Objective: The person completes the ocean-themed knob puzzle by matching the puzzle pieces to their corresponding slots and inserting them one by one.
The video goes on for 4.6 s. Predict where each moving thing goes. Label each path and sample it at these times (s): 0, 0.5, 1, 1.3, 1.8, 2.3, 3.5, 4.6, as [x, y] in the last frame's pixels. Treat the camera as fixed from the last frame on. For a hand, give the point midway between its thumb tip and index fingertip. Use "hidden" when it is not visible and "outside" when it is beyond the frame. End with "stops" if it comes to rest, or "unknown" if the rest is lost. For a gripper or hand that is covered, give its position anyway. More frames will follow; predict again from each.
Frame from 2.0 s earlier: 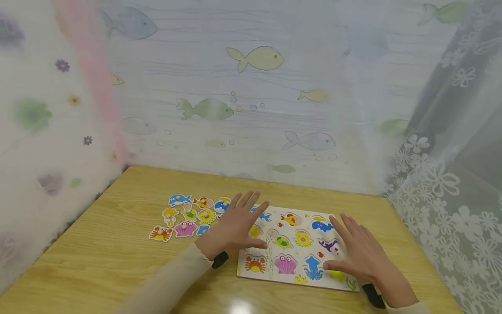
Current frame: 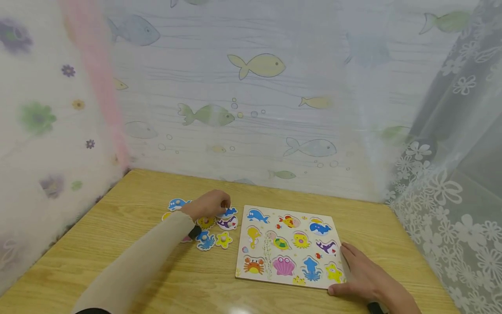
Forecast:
dark blue dolphin puzzle piece: [228, 213] [233, 211] [264, 214] [285, 222] [306, 228] [316, 228] stops
left hand: [226, 210] [230, 208] [261, 210] [281, 218] [300, 224] [306, 226] [313, 230] [269, 214]

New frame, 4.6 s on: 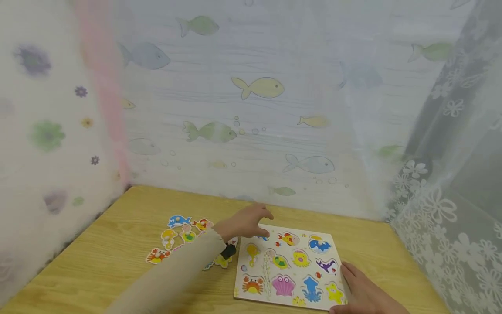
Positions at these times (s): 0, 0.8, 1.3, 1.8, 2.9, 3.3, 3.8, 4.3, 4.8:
red and yellow fish puzzle piece: [202, 225] [202, 225] [202, 225] [206, 224] [223, 222] [241, 224] [261, 231] [279, 236] [289, 238]
left hand: [268, 227] [220, 219] [207, 220] [203, 223] [220, 220] [238, 222] [258, 227] [275, 233] [284, 236]

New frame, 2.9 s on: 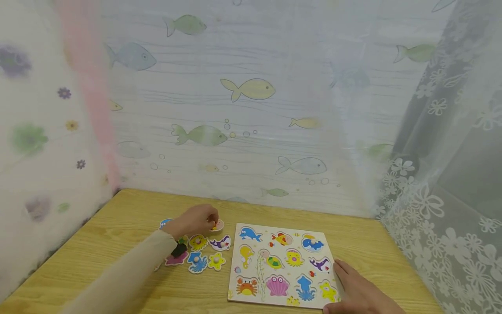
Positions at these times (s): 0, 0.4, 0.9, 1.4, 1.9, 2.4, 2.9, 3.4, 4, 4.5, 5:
red and yellow fish puzzle piece: [216, 226] [234, 228] [255, 233] [273, 238] [283, 239] [285, 240] [285, 241] [284, 240] stops
left hand: [213, 224] [232, 225] [252, 230] [269, 235] [278, 238] [283, 238] [283, 238] [280, 236] [259, 230] [226, 226] [200, 222]

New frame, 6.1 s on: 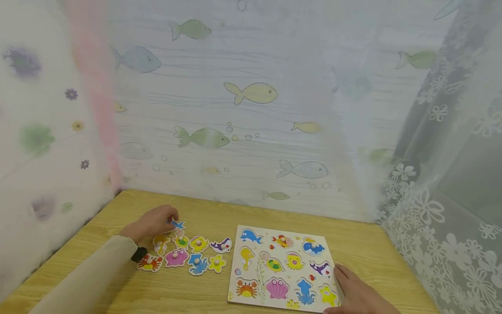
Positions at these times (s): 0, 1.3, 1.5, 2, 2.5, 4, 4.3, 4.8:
light blue whale puzzle piece: [176, 225] [179, 225] [183, 226] [198, 226] [216, 229] [249, 236] [252, 236] [255, 237]
left hand: [175, 225] [175, 222] [180, 222] [194, 223] [212, 227] [245, 232] [247, 232] [251, 233]

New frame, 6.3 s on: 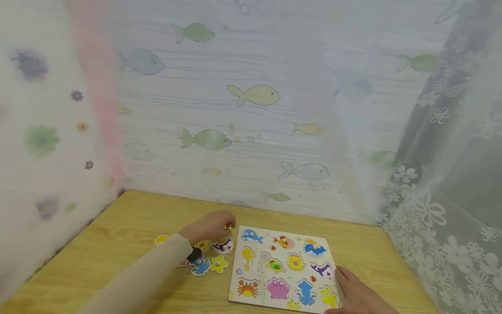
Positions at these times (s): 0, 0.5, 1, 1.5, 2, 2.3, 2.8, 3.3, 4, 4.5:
purple shark puzzle piece: [224, 247] [224, 247] [226, 248] [228, 248] [230, 250] [230, 248] [240, 248] [256, 253] [277, 258] [295, 262]
left hand: [230, 231] [225, 242] [226, 249] [227, 249] [227, 250] [227, 247] [237, 245] [253, 250] [275, 256] [291, 261]

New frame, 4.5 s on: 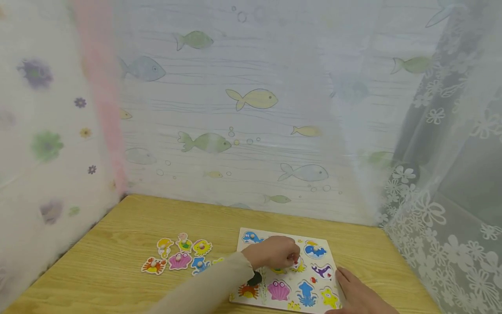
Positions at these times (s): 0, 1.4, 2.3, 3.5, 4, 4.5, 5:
purple shark puzzle piece: [295, 263] [315, 272] [321, 272] stops
left hand: [291, 263] [312, 271] [319, 272] [320, 274] [310, 269] [291, 273] [255, 263]

